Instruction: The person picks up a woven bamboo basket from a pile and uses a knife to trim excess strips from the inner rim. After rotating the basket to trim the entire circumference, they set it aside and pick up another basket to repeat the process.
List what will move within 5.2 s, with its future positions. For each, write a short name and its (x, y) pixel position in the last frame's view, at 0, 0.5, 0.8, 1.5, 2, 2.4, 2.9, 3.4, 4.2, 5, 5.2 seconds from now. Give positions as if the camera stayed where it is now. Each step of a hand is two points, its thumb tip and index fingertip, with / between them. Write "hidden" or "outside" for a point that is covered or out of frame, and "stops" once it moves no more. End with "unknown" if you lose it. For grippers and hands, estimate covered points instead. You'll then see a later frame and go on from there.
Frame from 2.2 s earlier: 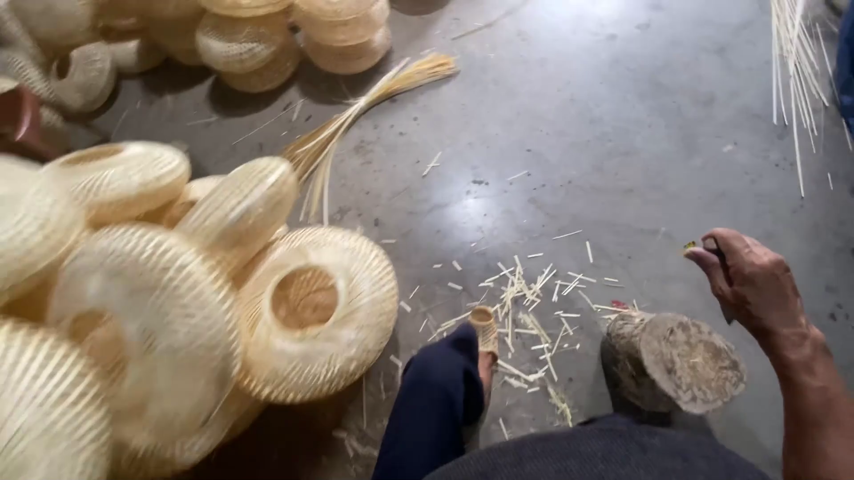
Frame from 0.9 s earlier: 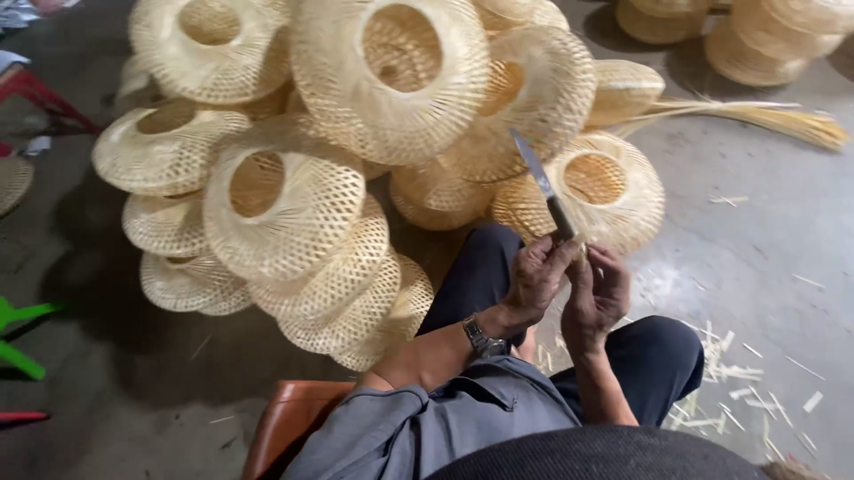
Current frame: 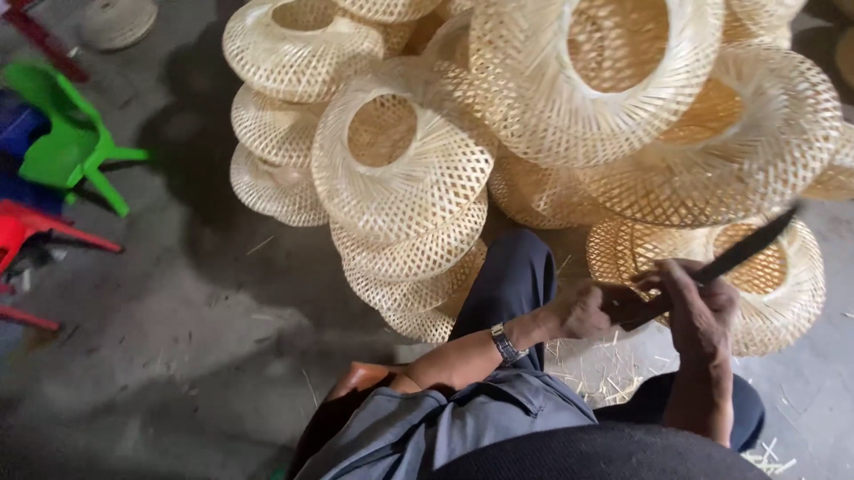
knife with dark blade and wooden handle: (705, 273) (637, 315) (640, 330) (620, 355) (617, 374) (615, 371) (733, 405) outside outside outside outside
round woven bamboo basket: (600, 53) (600, 53) (600, 53) (600, 53) (583, 40) (629, 24) outside outside outside outside (848, 428)
left hand: (629, 314)/(651, 299) (591, 308)/(590, 297) (546, 308)/(543, 293) (605, 226)/(616, 166) (590, 156)/(598, 90) (598, 165)/(612, 93) (736, 297)/(805, 171) (708, 280)/(749, 271) (552, 386)/(566, 377) (517, 449)/(518, 440) (547, 364)/(557, 354)
right hand: (676, 270)/(662, 266) (618, 309)/(611, 315) (620, 323)/(614, 330) (606, 344)/(600, 343) (597, 366)/(592, 367) (598, 368)/(594, 362) (710, 388)/(696, 373) outside outside outside (799, 463)/(839, 476)

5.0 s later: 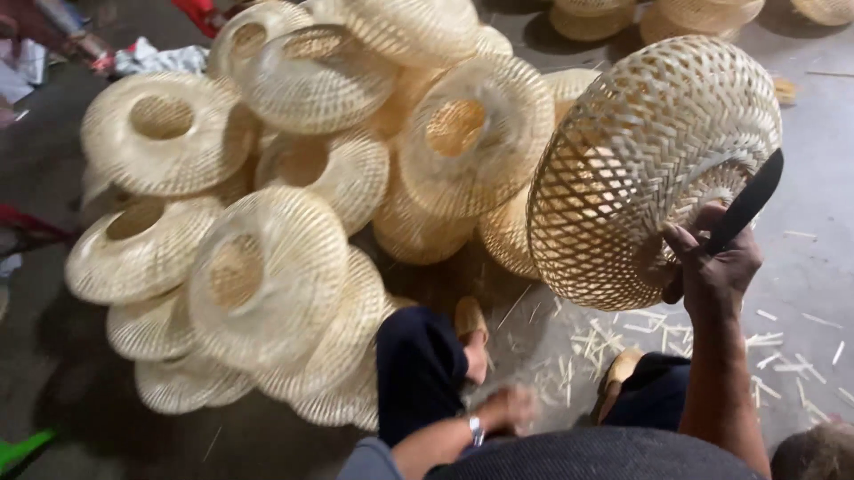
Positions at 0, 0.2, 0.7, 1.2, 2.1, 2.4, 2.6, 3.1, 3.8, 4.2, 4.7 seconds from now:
knife with dark blade and wooden handle: (725, 229) (674, 253) (598, 281) (592, 273) hidden hidden hidden (686, 303) (591, 331) (587, 324) (691, 320)
round woven bamboo basket: (654, 173) (605, 214) (547, 247) (525, 249) (652, 282) (607, 261) (569, 269) (532, 248) (521, 242) stops
left hand: (535, 412)/(530, 405) (496, 329)/(497, 316) (453, 276)/(452, 255) (475, 291)/(472, 262) (572, 369)/(589, 297) (576, 348)/(544, 320) (573, 325)/(544, 300) (569, 322)/(530, 300) (561, 331)/(532, 301) (559, 330)/(528, 300) (548, 325)/(516, 298)
right hand: (668, 228)/(693, 223) (630, 254)/(651, 243) (561, 289)/(583, 271) (556, 286)/(572, 269) (698, 290)/(662, 277) (695, 293)/(661, 283) (692, 292)/(659, 284) (689, 314)/(672, 308) (582, 339)/(584, 281) (571, 332)/(560, 296) (672, 270)/(670, 261)

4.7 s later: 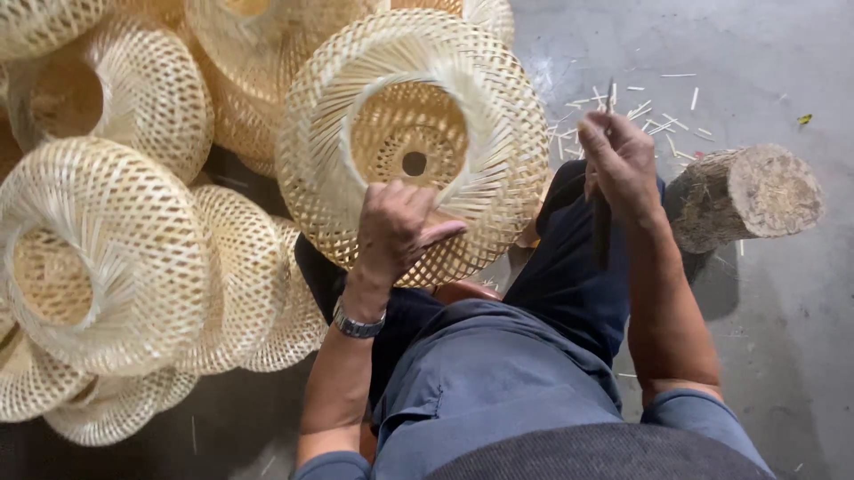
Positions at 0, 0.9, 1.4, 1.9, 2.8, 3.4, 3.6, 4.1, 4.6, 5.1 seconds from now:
knife with dark blade and wooden handle: (606, 180) (577, 202) (558, 207) (556, 204) (593, 173) (503, 203) (498, 195) (558, 208) (545, 202) (533, 209)
round woven bamboo basket: (412, 149) (415, 135) (372, 128) (382, 135) (384, 137) (384, 114) (387, 119) (401, 135) stops
left hand: (469, 231)/(427, 211) (441, 130)/(405, 101) (443, 136)/(404, 93) (442, 142)/(408, 102) (429, 135)/(400, 103) (431, 129)/(386, 110) (433, 133)/(391, 121) (429, 136)/(393, 127) (443, 133)/(407, 122) (447, 134)/(414, 125)
right hand: (582, 130)/(578, 119) (543, 175)/(547, 138) (479, 208)/(466, 160) (470, 211)/(443, 171) (556, 143)/(557, 103) (471, 197)/(488, 133) (465, 190)/(484, 127) (532, 151)/(542, 112) (503, 197)/(512, 130) (482, 192)/(474, 150)

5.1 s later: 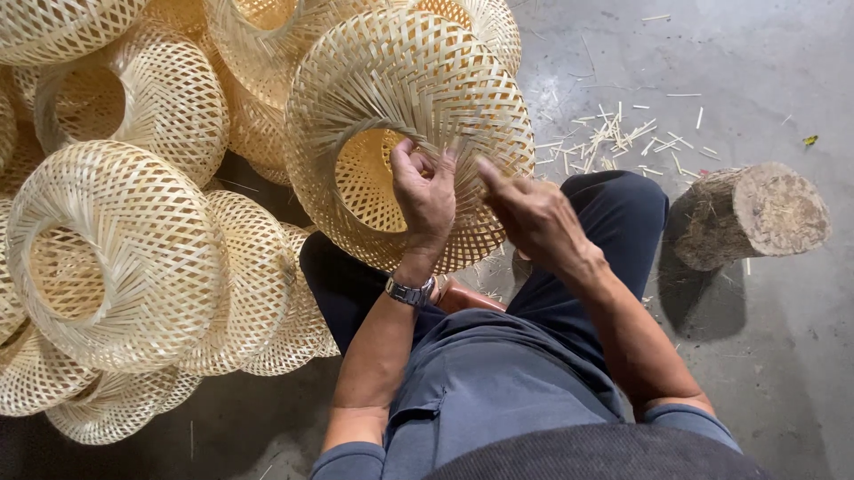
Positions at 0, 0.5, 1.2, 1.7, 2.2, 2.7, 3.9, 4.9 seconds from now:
knife with dark blade and wooden handle: (536, 220) (570, 197) (561, 223) (568, 215) (587, 212) (580, 217) (562, 232) (542, 232)
round woven bamboo basket: (410, 143) (414, 146) (437, 145) (416, 131) (407, 150) (408, 157) (385, 158) (382, 162)
left hand: (454, 147)/(422, 137) (456, 152)/(429, 140) (471, 161)/(442, 147) (469, 176)/(439, 158) (453, 192)/(428, 171) (455, 198)/(430, 176) (458, 201)/(421, 179) (456, 199)/(419, 179)
right hand: (488, 203)/(480, 162) (554, 169)/(576, 119) (513, 198)/(545, 147) (536, 180)/(549, 144) (522, 187)/(532, 130) (510, 193)/(508, 142) (505, 209)/(515, 152) (491, 209)/(488, 166)

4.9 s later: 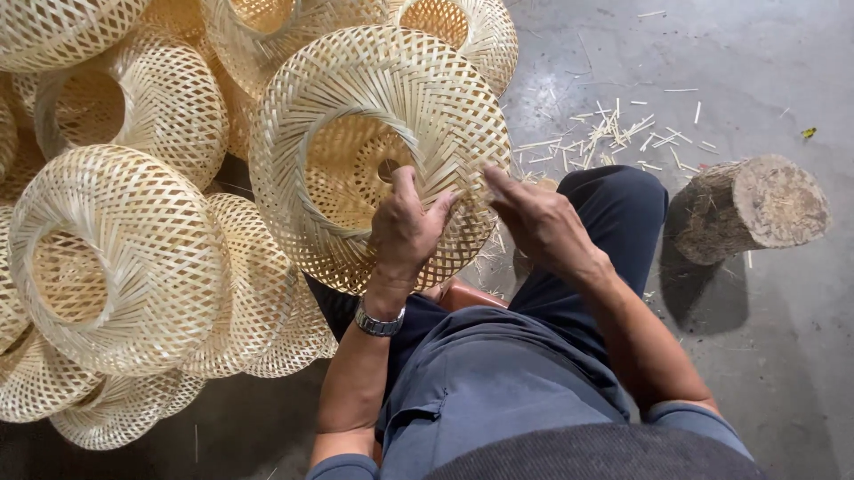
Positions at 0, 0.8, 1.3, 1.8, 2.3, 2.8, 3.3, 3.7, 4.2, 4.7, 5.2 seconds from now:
knife with dark blade and wooden handle: (540, 227) (535, 231) (553, 220) (515, 217) (516, 217) (599, 204) (533, 214) (524, 215) (542, 223) (546, 221) (563, 220)
round woven bamboo basket: (380, 160) (395, 171) (396, 168) (385, 154) (392, 164) (401, 169) (394, 151) (391, 153) (406, 165) (409, 160) (408, 147)
left hand: (455, 196)/(418, 176) (450, 201)/(423, 172) (458, 199)/(429, 174) (464, 202)/(435, 176) (464, 203)/(436, 178) (459, 200)/(432, 179) (456, 197)/(429, 175) (456, 198)/(430, 177) (450, 193)/(430, 174) (446, 195)/(425, 173) (437, 198)/(418, 175)
right hand: (490, 205)/(486, 161) (480, 216)/(463, 178) (512, 192)/(510, 153) (476, 201)/(491, 141) (478, 197)/(478, 154) (585, 142)/(587, 111) (509, 200)/(524, 145) (488, 201)/(498, 148) (507, 205)/(504, 167) (521, 203)/(537, 147) (539, 190)/(549, 152)

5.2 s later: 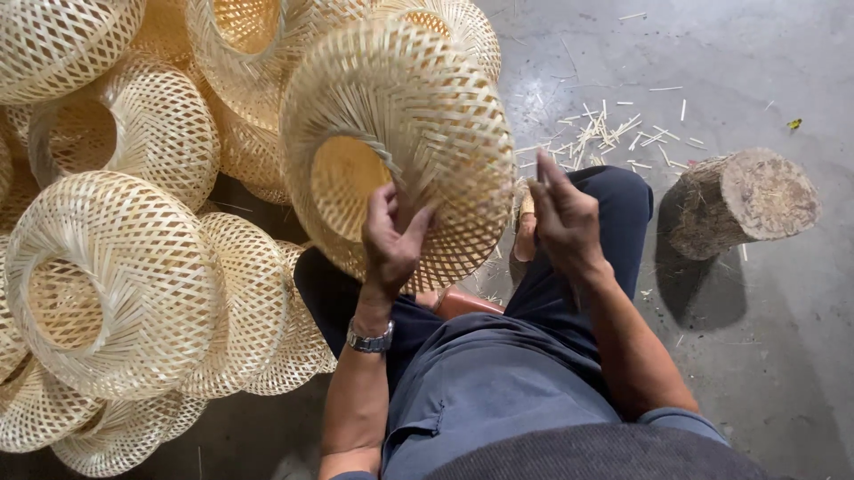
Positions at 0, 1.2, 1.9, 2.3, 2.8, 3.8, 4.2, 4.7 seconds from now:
knife with dark blade and wooden handle: (554, 220) (553, 233) (533, 239) (546, 236) (583, 164) (581, 229) (581, 217) (547, 227)
round woven bamboo basket: (396, 156) (415, 143) (416, 162) (423, 179) (429, 179) (432, 187) (440, 172) (448, 162)
left hand: (428, 205)/(408, 183) (381, 154)/(382, 152) (341, 164)/(364, 148) (348, 163)/(369, 154) (355, 169)/(377, 161) (362, 165)/(385, 159) (367, 156)/(395, 150) (386, 170)/(400, 170)
right hand: (528, 192)/(535, 154) (547, 189)/(543, 158) (504, 230)/(498, 179) (495, 233)/(482, 199) (552, 146)/(559, 107) (513, 231)/(473, 212) (550, 151)/(545, 138) (512, 179)/(502, 160)

